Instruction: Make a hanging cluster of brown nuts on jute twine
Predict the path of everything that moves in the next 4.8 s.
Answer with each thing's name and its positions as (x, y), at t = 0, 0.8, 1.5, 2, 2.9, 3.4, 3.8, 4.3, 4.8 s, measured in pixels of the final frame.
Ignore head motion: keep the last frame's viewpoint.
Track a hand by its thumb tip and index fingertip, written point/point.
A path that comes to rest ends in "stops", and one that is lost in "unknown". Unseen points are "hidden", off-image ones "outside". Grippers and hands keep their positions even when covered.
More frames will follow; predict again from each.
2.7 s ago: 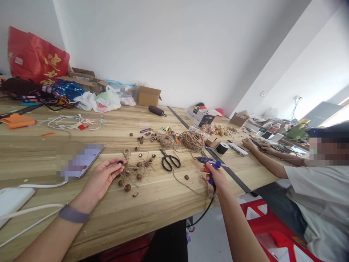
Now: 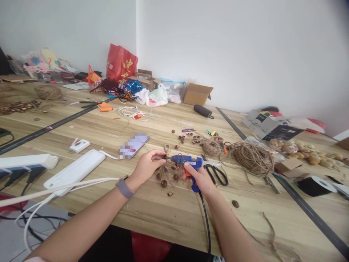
right hand: (184, 162)/(182, 172) (183, 163)/(183, 174) (181, 166)/(180, 171) (180, 166)/(181, 174) (180, 165)/(186, 179) stops

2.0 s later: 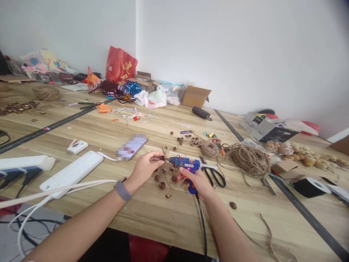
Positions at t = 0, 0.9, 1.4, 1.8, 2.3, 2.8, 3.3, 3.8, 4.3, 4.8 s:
right hand: (178, 167)/(179, 175) (178, 166)/(184, 181) (177, 166)/(185, 182) (177, 166)/(186, 181) (176, 168)/(186, 181) (176, 168)/(186, 181) (176, 168)/(186, 181) (176, 168)/(187, 181) (176, 168)/(179, 178) (177, 167)/(178, 173)

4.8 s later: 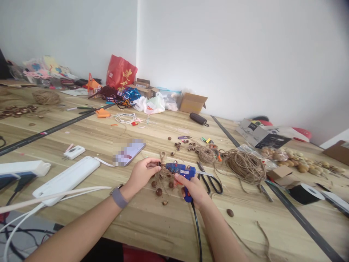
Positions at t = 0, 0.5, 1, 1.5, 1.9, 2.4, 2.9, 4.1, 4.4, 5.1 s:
right hand: (173, 173)/(174, 179) (173, 173)/(177, 180) (174, 172)/(180, 185) (173, 172)/(181, 186) (173, 172)/(181, 184) (173, 172)/(182, 185) (173, 172)/(182, 185) (175, 171)/(179, 181) (175, 171)/(179, 183) (176, 171)/(182, 186)

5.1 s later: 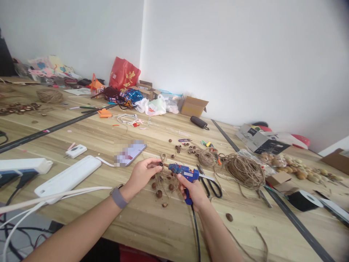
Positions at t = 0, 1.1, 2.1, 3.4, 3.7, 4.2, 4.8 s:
blue hot glue gun: (188, 173) (188, 173) (196, 170) (243, 208) stops
jute twine cluster with brown nuts: (164, 181) (164, 181) (164, 181) (164, 181) (163, 181) (160, 180) (157, 179)
right hand: (177, 174)/(182, 189) (177, 173)/(183, 190) (187, 166)/(187, 173) (236, 206)/(249, 218) (177, 177)/(172, 177) (169, 178)/(165, 179) (164, 184)/(157, 185)

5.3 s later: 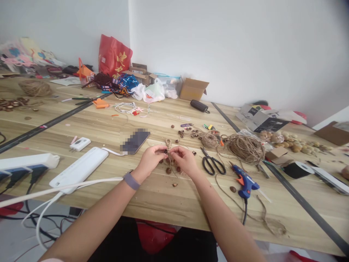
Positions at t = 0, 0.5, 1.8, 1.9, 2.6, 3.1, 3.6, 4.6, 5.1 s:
small dark brown nut shell: (165, 151) (165, 152) (167, 152) (167, 152) (169, 156) stops
left hand: (166, 156)/(169, 148) (165, 156)/(170, 149) (164, 158)/(168, 154) (165, 158)/(168, 154) (167, 158)/(169, 156) stops
right hand: (171, 152)/(169, 153) (170, 156)/(171, 153) (170, 156)/(171, 154) (171, 156)/(171, 155) (169, 158)/(173, 156) stops

